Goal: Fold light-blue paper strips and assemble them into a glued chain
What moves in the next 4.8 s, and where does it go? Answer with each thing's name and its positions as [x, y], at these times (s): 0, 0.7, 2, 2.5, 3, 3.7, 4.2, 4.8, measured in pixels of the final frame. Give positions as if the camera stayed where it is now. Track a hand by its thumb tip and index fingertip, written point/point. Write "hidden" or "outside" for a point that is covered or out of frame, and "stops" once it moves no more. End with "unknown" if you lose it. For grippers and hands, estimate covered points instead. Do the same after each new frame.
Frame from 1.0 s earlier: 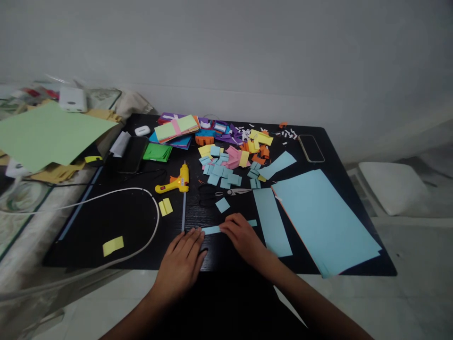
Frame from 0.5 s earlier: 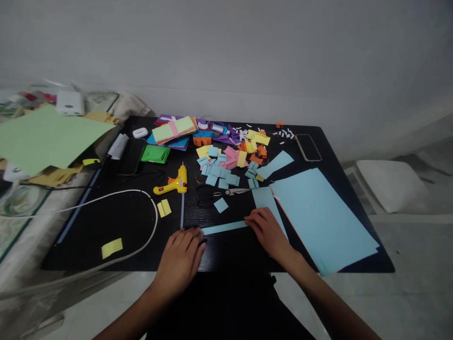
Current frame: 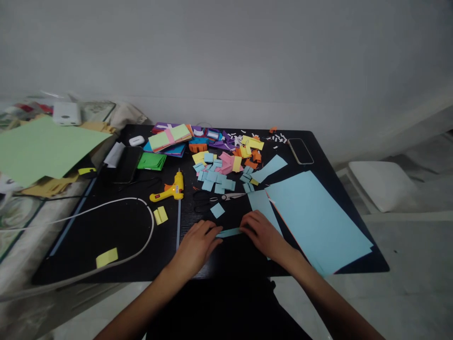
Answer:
light-blue folded paper strip: [229, 232] [223, 225] [219, 254] [208, 244] [218, 253] [216, 240] [214, 236] [212, 232]
left hand: [219, 239]/[223, 229] [220, 236]/[223, 231] [208, 232]/[217, 234] [208, 233]/[215, 230] [222, 258]/[228, 234] [212, 235]/[212, 216] [210, 233]/[208, 215] [195, 228]/[196, 211]
right hand: [241, 228]/[240, 230] [220, 230]/[220, 221] [220, 250]/[215, 252] [223, 232]/[226, 231] [228, 228]/[227, 218] [219, 238]/[209, 230] [213, 244]/[211, 237] [219, 235]/[218, 236]

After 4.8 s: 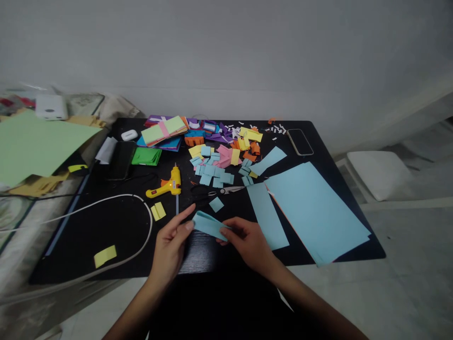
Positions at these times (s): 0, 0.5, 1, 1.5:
left hand: [194, 222]/[194, 206] [202, 227]/[200, 230] [203, 228]/[201, 237] [205, 229]/[201, 240]

